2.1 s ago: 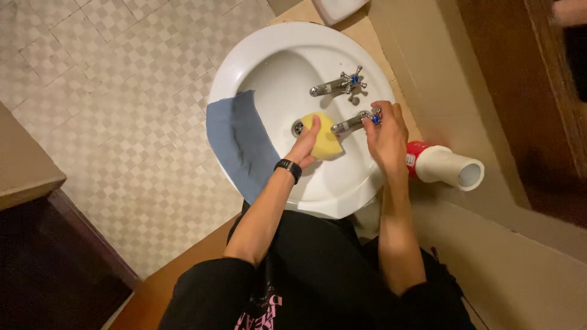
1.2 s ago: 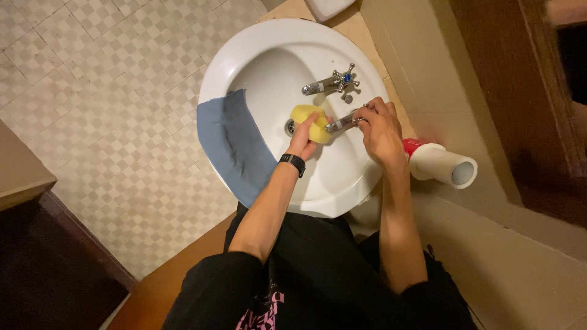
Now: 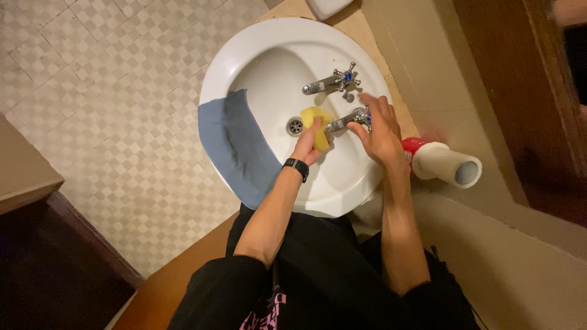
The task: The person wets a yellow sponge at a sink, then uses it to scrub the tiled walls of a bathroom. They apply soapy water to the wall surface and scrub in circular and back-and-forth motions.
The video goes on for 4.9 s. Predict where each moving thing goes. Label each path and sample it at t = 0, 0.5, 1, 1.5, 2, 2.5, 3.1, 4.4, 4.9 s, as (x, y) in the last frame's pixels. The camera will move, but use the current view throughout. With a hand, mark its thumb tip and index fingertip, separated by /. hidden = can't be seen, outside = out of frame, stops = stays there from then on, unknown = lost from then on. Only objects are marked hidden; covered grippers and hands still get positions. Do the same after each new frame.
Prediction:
yellow sponge: (317, 126) (304, 144) (291, 132) (290, 132) (286, 132) (278, 133) hidden (275, 165) (271, 167)
plastic tub of soapy water: (330, 6) (330, 6) (330, 6) outside outside (282, 56) (290, 126) (280, 120) (265, 121)
left hand: (319, 116)/(321, 119) (309, 131)/(314, 133) (280, 123)/(291, 133) (284, 126)/(287, 134) (285, 117)/(283, 116) (281, 125)/(286, 132) (283, 142)/(289, 142) (259, 136)/(261, 123) (245, 132)/(247, 118)
right hand: (350, 124)/(360, 96) (351, 108)/(373, 113) (361, 103)/(376, 89) outside/(339, 29) (342, 5)/(331, 24) (314, 71)/(313, 88) (316, 142)/(319, 156) (326, 133)/(317, 141) (266, 166)/(274, 146)

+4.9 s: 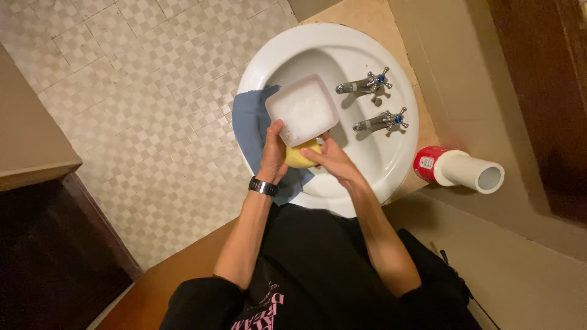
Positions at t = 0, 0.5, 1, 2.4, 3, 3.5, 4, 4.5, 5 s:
yellow sponge: (303, 154) (357, 106) (372, 108) hidden (357, 117) (364, 124) (356, 123) (346, 122) (334, 120)
plastic tub of soapy water: (302, 111) (293, 122) (300, 128) (282, 129) (280, 129) (284, 132) stops
left hand: (283, 118)/(283, 108) (271, 119)/(271, 114) (276, 117)/(278, 112) (253, 126)/(266, 122) (252, 128)/(264, 123) (255, 130)/(267, 123) stops
right hand: (301, 150)/(308, 134) (360, 124)/(382, 88) (377, 115)/(379, 80) (365, 98)/(354, 128) (347, 114)/(356, 101) (358, 111)/(356, 110) (374, 91)/(364, 122) (362, 96)/(355, 120) (328, 123)/(337, 95)

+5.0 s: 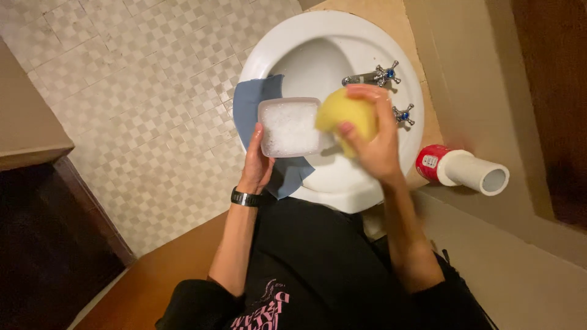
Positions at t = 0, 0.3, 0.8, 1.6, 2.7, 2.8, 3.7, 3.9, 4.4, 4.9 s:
yellow sponge: (346, 118) (292, 130) (293, 130) (294, 133) (299, 126) (297, 126) (305, 129) (306, 130) (304, 137) (319, 138)
plastic tub of soapy water: (290, 127) (280, 129) (304, 133) (308, 134) (306, 133) (307, 131) (315, 134) (316, 134) (318, 136) (323, 139)
left hand: (258, 123)/(273, 115) (265, 124)/(288, 114) (273, 123)/(288, 111) (278, 127)/(288, 115) (279, 123)/(291, 111) (277, 122)/(289, 109) (288, 127)/(299, 116) (288, 126)/(299, 116) (289, 126)/(303, 117) (295, 129)/(307, 118)
right hand: (339, 121)/(350, 91) (280, 145)/(286, 116) (306, 143)/(289, 135) (317, 151)/(296, 131) (312, 130)/(293, 114) (315, 135)/(289, 120) (318, 144)/(290, 115) (322, 145)/(292, 121) (308, 155)/(300, 137) (321, 147)/(309, 138)

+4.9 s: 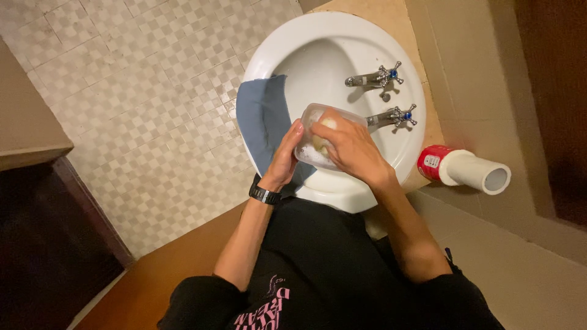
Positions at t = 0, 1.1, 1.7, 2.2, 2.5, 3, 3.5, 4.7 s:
yellow sponge: (324, 135) (320, 127) (327, 126) (348, 119) (335, 119) (323, 128) (320, 131) (369, 104)
plastic tub of soapy water: (327, 137) (329, 134) (330, 134) (318, 130) (324, 133) (324, 132) (330, 132) (329, 112)
left hand: (300, 126)/(311, 116) (300, 129)/(310, 121) (301, 126)/(311, 114) (295, 127)/(303, 117) (299, 123)/(308, 110) (297, 126)/(307, 115) (299, 129)/(308, 117) (306, 107)/(313, 98)
right hand: (327, 144)/(315, 135) (327, 146)/(318, 123) (312, 136)/(312, 120) (347, 108)/(337, 86) (325, 124)/(335, 90) (319, 145)/(312, 121) (316, 139)/(315, 121) (383, 89)/(392, 71)

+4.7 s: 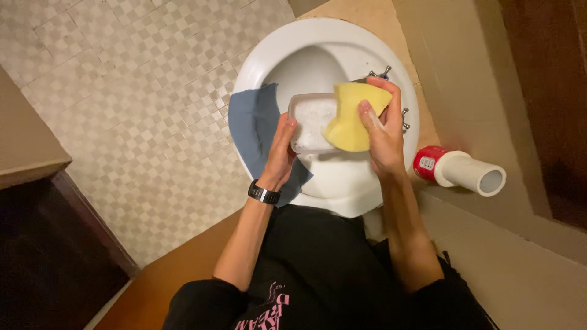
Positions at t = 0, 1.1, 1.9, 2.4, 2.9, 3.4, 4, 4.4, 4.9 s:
yellow sponge: (355, 116) (386, 87) (380, 79) (380, 77) (387, 88) (282, 111) (45, 111) outside outside
plastic tub of soapy water: (317, 124) outside outside outside outside outside outside hidden hidden
left hand: (293, 121)/(301, 110) outside outside outside outside (260, 142)/(264, 122) (28, 177)/outside outside outside
right hand: (369, 101)/(376, 82) (412, 76)/(409, 65) (403, 69)/(402, 59) (403, 68)/(401, 58) (418, 71)/(413, 64) (285, 94)/(294, 71) (35, 130)/(42, 77) outside outside

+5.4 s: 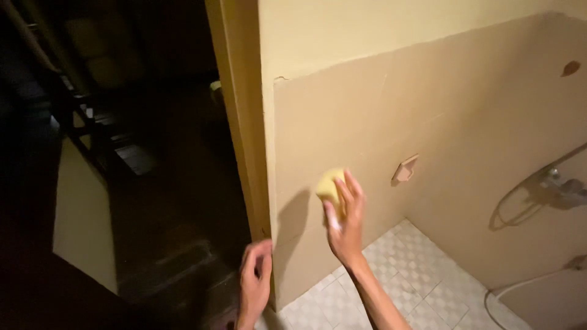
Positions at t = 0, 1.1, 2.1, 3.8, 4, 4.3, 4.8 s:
yellow sponge: (332, 190) (348, 127) (356, 123) (355, 149) (367, 85) (307, 132) (336, 97)
left hand: (267, 254)/(271, 243) (280, 188)/(260, 171) (284, 185)/(254, 171) (285, 200)/(304, 198) (290, 235)/(301, 235) (294, 228)/(304, 230) (290, 201)/(294, 197)
right hand: (329, 202)/(337, 180) (333, 129)/(356, 115) (335, 134)/(372, 119) (339, 159)/(368, 143) (344, 101)/(378, 82) (296, 152)/(309, 139) (316, 124)/(340, 100)

